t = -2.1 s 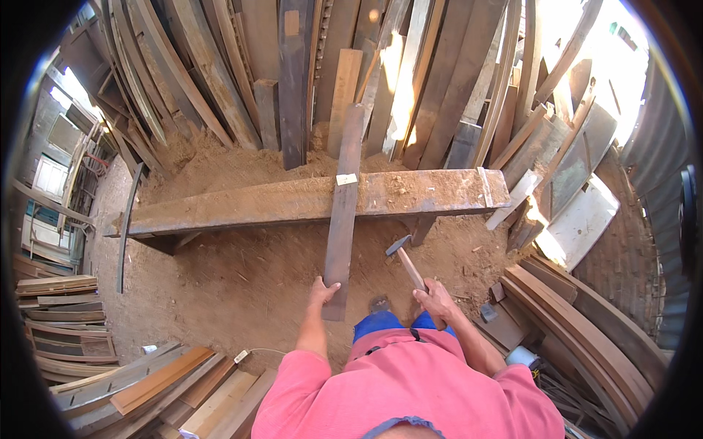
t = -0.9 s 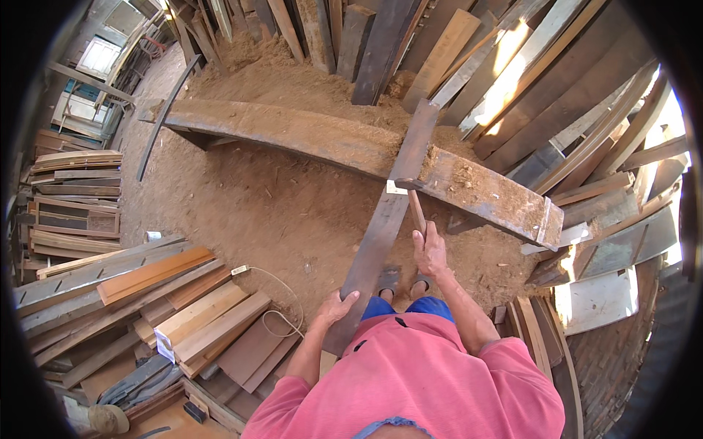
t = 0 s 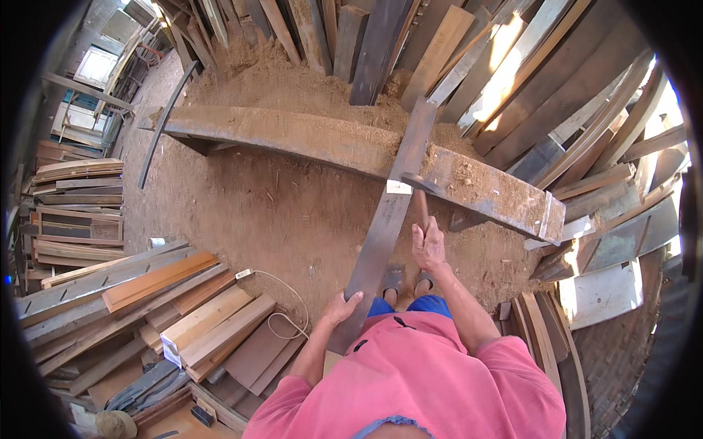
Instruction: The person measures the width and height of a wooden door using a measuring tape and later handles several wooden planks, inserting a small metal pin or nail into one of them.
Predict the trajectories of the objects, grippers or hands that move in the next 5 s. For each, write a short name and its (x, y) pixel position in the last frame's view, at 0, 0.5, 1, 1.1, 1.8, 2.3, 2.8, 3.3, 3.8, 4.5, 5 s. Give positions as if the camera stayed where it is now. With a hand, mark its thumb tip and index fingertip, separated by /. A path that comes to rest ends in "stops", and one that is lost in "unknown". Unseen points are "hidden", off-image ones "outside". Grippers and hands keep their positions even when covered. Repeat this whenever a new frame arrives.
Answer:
hammer with wooden handle: (421, 204) (414, 203) (405, 209) (408, 203) (410, 220) (418, 213) (430, 187) (426, 199) (429, 203) (423, 201) (486, 211)
left hand: (361, 295)/(354, 295) (360, 295)/(353, 294) (359, 294)/(351, 293) (358, 295)/(351, 293) (361, 296)/(350, 295) (363, 299)/(352, 298) (367, 299)/(352, 299) (369, 301)/(355, 301) (373, 302)/(361, 302) (374, 303)/(361, 304) (363, 297)/(356, 304)
right hand: (413, 228)/(422, 231) (414, 227)/(424, 231) (411, 229)/(423, 229) (411, 228)/(422, 227) (416, 247)/(429, 245) (423, 238)/(434, 239) (429, 212)/(439, 215) (430, 218)/(440, 220) (433, 218)/(443, 220) (428, 221)/(438, 222) (480, 218)/(483, 220)

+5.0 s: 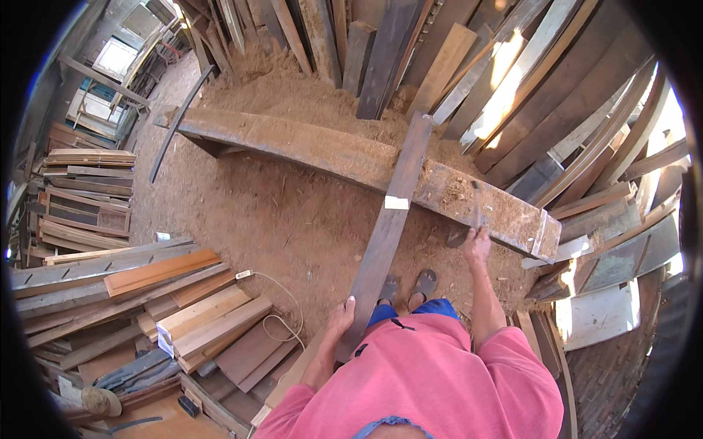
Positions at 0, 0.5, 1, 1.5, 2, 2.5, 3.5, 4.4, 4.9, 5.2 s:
dark wooden plank with white label: (387, 234) (381, 238) (356, 229) (328, 181) (326, 178) (339, 180) (364, 181) (364, 181) hidden hidden
hammer with wooden handle: (478, 223) (503, 226) (495, 237) (495, 237) (495, 237) (495, 237) (495, 237) hidden hidden hidden
left hand: (352, 298)/(346, 305) (355, 299)/(350, 305) (343, 286)/(341, 291) (331, 240)/(330, 243) (329, 268)/(324, 266) (344, 275)/(341, 273) (332, 267)/(335, 270) (259, 310)/(266, 316) (260, 296)/(266, 302) (234, 254)/(239, 258)
right hand: (473, 230)/(477, 232) (483, 242)/(494, 237) (382, 239)/(380, 238) (361, 210)/(363, 215) (354, 222)/(360, 225) (367, 224)/(373, 227) (412, 230)/(412, 234) (296, 227)/(300, 229) (290, 196)/(292, 198) (248, 167)/(249, 169)

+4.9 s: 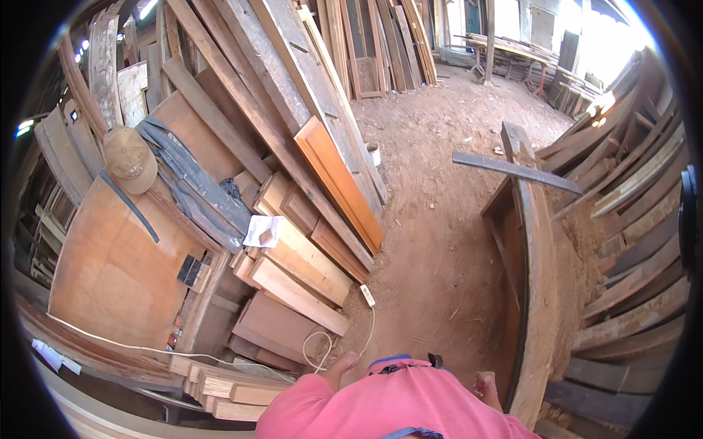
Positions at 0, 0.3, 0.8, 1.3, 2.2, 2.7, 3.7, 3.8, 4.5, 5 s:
long brown wooden plank: (279, 148) (279, 148) (279, 148) (284, 142) (267, 145) (250, 176) (225, 158) (225, 156) (240, 137) (258, 142)
large orange wooden panel: (339, 184) (339, 184) (339, 184) (339, 184) (341, 183) (374, 175) (376, 181) (375, 180) (372, 182) (382, 178)
left hand: (363, 357)/(357, 362) (408, 327)/(403, 329) (343, 258)/(343, 260) (291, 165)/(281, 171) (312, 188)/(305, 192) (305, 205)/(298, 209) (294, 201)/(290, 204) (294, 200)/(289, 203) (300, 189)/(295, 192) (305, 185)/(298, 188)
right hand: (478, 374)/(475, 377) (506, 322)/(504, 325) (481, 295)/(481, 298) (460, 240)/(459, 243) (327, 128)/(320, 118) (357, 118)/(360, 123) (365, 118)/(370, 128) (363, 117)/(366, 129) (361, 118)/(362, 131) (372, 115)/(376, 125)

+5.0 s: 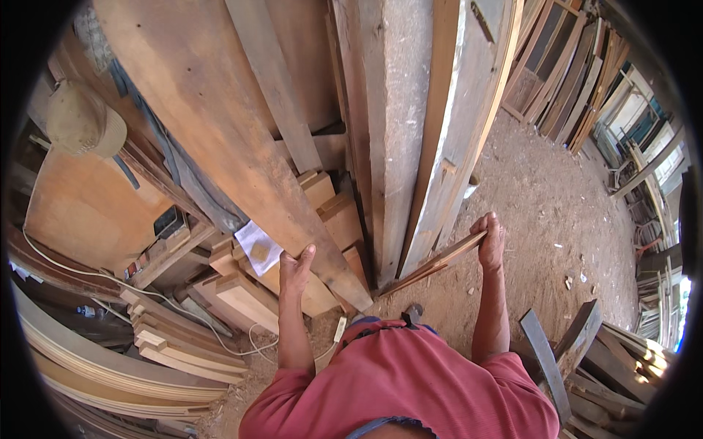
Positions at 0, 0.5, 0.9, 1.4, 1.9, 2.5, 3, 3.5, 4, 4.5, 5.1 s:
long brown wooden plank: (247, 176) (228, 195) (216, 230) (205, 254) (195, 270) (192, 301) (203, 344) (196, 284) (192, 270) (238, 195) (291, 172)
large orange wooden panel: (435, 263) (430, 262) (425, 260) (419, 252) (406, 248) (375, 242) (362, 236) (361, 241) (408, 246) (431, 256) (443, 259)
left hand: (315, 249)/(308, 236) (302, 254)/(299, 248) (296, 271)/(286, 263) (282, 278)/(268, 272) (281, 284)/(271, 279) (279, 301)/(272, 299) (288, 318)/(284, 311) (308, 305)/(304, 300) (308, 296)/(304, 291) (301, 236)/(298, 234) (346, 219)/(339, 216)
right hand: (493, 214)/(484, 231) (490, 209)/(483, 227) (492, 204)/(485, 221) (481, 195)/(475, 214) (467, 198)/(455, 209) (392, 205)/(392, 216) (387, 177)/(378, 185) (379, 184)/(376, 199) (459, 195)/(438, 205) (487, 222)/(465, 226) (495, 235)/(473, 231)

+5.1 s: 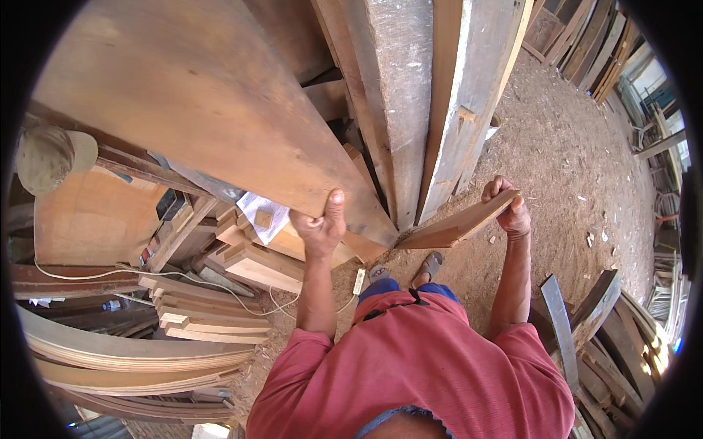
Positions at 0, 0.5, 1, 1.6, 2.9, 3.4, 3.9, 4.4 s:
long brown wooden plank: (269, 143) (304, 74) (288, 55) (231, 154) (484, 160) (512, 199) (531, 235) (519, 313)
large orange wooden panel: (461, 224) (458, 228) (459, 228) (462, 221) (414, 167) stops
small orange wooden panel: (362, 248) (362, 248) (362, 248) (362, 248) (362, 248) (356, 229) (370, 240) (384, 263)
left hand: (340, 191)/(333, 186) (357, 149)/(336, 144) (345, 147)/(333, 137) (302, 202)/(284, 183) (421, 236)/(416, 224) (355, 231)/(340, 214) (359, 249)/(351, 237) (374, 284)/(371, 281)
right hand: (522, 204)/(496, 193) (518, 203)/(493, 193) (518, 199)/(495, 195) (516, 201)/(491, 193) (490, 131)/(485, 113) (521, 170)/(502, 173) (544, 190)/(521, 196) (553, 210)/(491, 218)

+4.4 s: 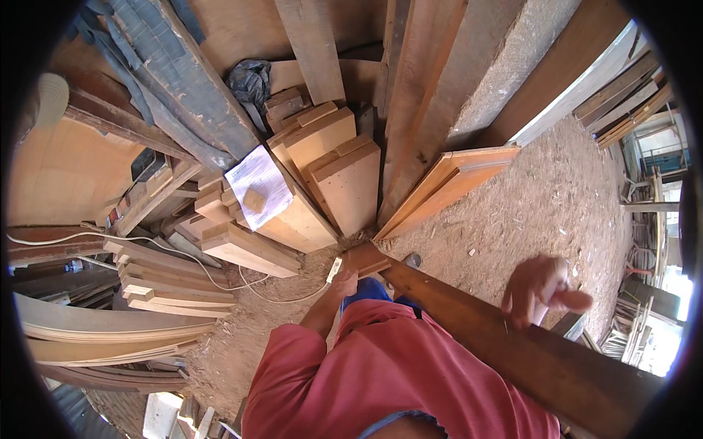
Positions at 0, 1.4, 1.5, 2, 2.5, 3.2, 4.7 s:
long brown wooden plank: (522, 357) (510, 367) (510, 367) (541, 359) (564, 255) (611, 320) (582, 182)
large orange wooden panel: (445, 189) (423, 230) (419, 231) (430, 209) (457, 257) stops
small orange wooden panel: (368, 261) (374, 274) (374, 274) (374, 274) (371, 260) (371, 264) (397, 331)
left hand: (355, 282)/(351, 278) (392, 248)/(374, 219) (388, 234)/(378, 216) (400, 214)/(388, 192) (374, 263)/(373, 231) (370, 286)/(366, 270) (470, 262)/(484, 220)
right hand: (589, 295)/(544, 293) (479, 193)/(461, 177) (503, 184)/(481, 154) (584, 392)/(574, 394) (600, 276)/(587, 256) unknown

